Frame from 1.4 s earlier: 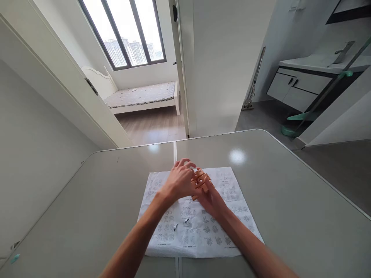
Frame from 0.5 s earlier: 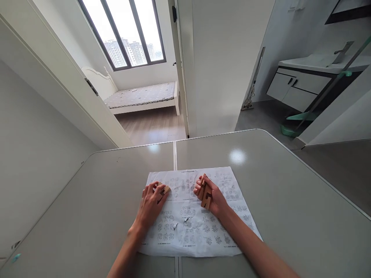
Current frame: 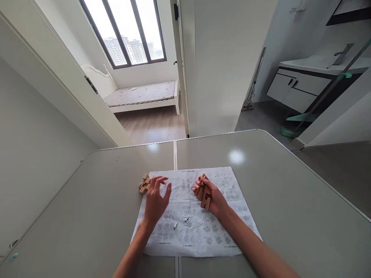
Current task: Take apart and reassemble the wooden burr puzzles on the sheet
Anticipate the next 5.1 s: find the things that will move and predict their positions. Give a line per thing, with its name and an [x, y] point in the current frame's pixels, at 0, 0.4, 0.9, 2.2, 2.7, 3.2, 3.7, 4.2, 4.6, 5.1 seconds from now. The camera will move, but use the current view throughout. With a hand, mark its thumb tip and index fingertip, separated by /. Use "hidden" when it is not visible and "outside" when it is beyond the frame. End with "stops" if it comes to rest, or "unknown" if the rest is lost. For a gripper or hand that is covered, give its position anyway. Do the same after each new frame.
reddish-brown flat-slat wooden cross puzzle: [205, 193] [202, 192] [197, 187] [195, 184] [187, 185] [190, 183] [193, 186] [197, 187] [204, 193] [201, 191]
left hand: [169, 184]/[168, 181] [196, 188]/[196, 192] [184, 182]/[187, 194] [186, 182]/[187, 186] [181, 180]/[183, 183] [183, 180]/[185, 184] [184, 181]/[186, 184] [190, 187]/[189, 189] [205, 200]/[203, 193] [201, 197]/[204, 188]
right hand: [201, 178]/[202, 180] [200, 177]/[200, 177] [203, 175]/[199, 175] [203, 175]/[201, 178] [195, 182]/[198, 185] [201, 180]/[205, 180] [208, 180]/[210, 175] [207, 175]/[207, 171] [213, 176]/[213, 175] [216, 177]/[212, 177]

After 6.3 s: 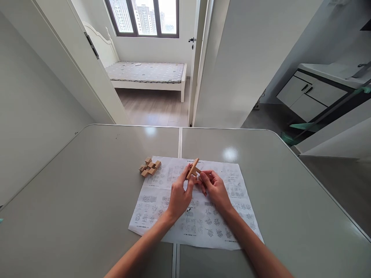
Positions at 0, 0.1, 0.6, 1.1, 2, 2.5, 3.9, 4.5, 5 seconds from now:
reddish-brown flat-slat wooden cross puzzle: [194, 170] [194, 170] [194, 170] [197, 171] [200, 176] [189, 174] [193, 180] stops
left hand: [192, 177]/[191, 163] [191, 175]/[190, 163] [186, 171]/[190, 165] [195, 178]/[199, 173] [189, 174]/[192, 168] [183, 170]/[191, 172] [190, 172]/[194, 178] stops
right hand: [201, 173]/[200, 176] [200, 174]/[197, 176] [197, 181]/[193, 190] [198, 177]/[202, 193] [206, 179]/[208, 192] [203, 178]/[203, 196] [215, 169]/[213, 171] [208, 173]/[203, 173] [206, 174]/[202, 177]

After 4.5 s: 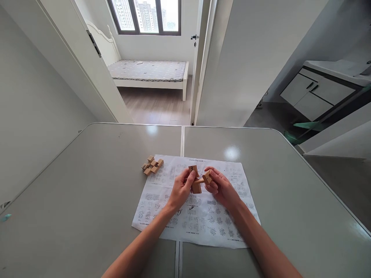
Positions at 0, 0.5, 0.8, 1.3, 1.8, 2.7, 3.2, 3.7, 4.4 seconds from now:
reddish-brown flat-slat wooden cross puzzle: [198, 180] [196, 179] [196, 180] [196, 179] [199, 178] [229, 157] stops
left hand: [195, 171]/[196, 179] [194, 171]/[195, 178] [194, 171]/[193, 179] [190, 171]/[194, 162] [206, 183]/[200, 166] [194, 170]/[192, 164] [195, 170]/[193, 165] [197, 175]/[197, 172] [156, 168]/[146, 159]
right hand: [210, 171]/[205, 171] [209, 173]/[204, 175] [203, 176]/[199, 177] [202, 177]/[197, 177] [204, 176]/[197, 176] [228, 161]/[228, 156] [228, 162]/[227, 160] [205, 171]/[205, 173] [192, 185]/[192, 188]

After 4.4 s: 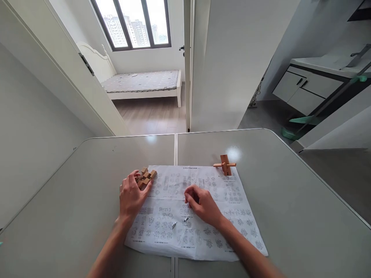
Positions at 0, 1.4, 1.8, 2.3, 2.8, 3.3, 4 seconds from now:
light wooden block burr puzzle: [146, 178] [188, 187] [185, 189] [182, 188] [183, 186] [185, 187] [184, 181]
left hand: [151, 180]/[140, 172] [185, 202]/[182, 177] [182, 205]/[183, 177] [170, 193]/[173, 182] [172, 186]/[170, 184] [180, 189]/[178, 183] [181, 188]/[183, 194]
right hand: [186, 196]/[186, 199] [193, 201]/[190, 180] [192, 201]/[188, 181] [191, 200]/[192, 177] [190, 202]/[188, 181] [190, 204]/[188, 181] [193, 192]/[195, 177]

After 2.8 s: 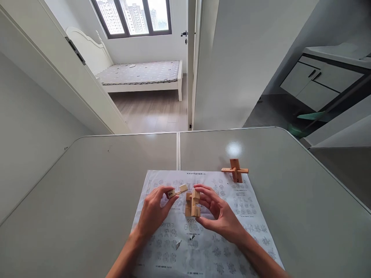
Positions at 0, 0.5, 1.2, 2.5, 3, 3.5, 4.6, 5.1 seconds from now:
light wooden block burr puzzle: [190, 200] [192, 203] [191, 195] [191, 205] [191, 205] [191, 206] [191, 215] [191, 213]
left hand: [176, 196]/[173, 192] [185, 201]/[182, 192] [187, 200]/[188, 205] [196, 220]/[193, 192] [197, 217]/[191, 193] [197, 223]/[195, 196] [189, 212]/[191, 213] [188, 204]/[192, 203]
right hand: [198, 219]/[195, 192] [199, 223]/[195, 193] [201, 206]/[203, 188] [200, 205]/[199, 198] [198, 207]/[197, 200] [199, 207]/[199, 201] [197, 214]/[193, 214] [198, 207]/[196, 208]

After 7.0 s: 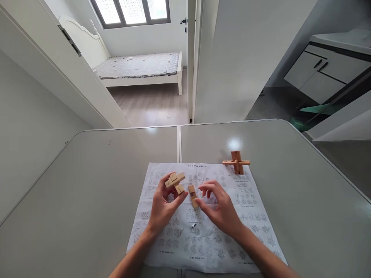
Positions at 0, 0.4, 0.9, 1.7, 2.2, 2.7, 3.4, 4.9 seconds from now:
light wooden block burr puzzle: [176, 183] [177, 183] [190, 195] [197, 209] [196, 204] [196, 206] [219, 172] [225, 172]
left hand: [186, 191]/[176, 176] [187, 193]/[177, 176] [196, 207]/[191, 185] [200, 226]/[203, 199] [200, 218]/[199, 193] [202, 227]/[200, 195] [192, 198]/[188, 180] [192, 195]/[194, 196]
right hand: [198, 198]/[198, 191] [195, 207]/[191, 201] [201, 205]/[201, 188] [202, 220]/[201, 196] [200, 207]/[199, 196] [200, 207]/[210, 215] [221, 176]/[219, 189] [206, 185]/[207, 194]

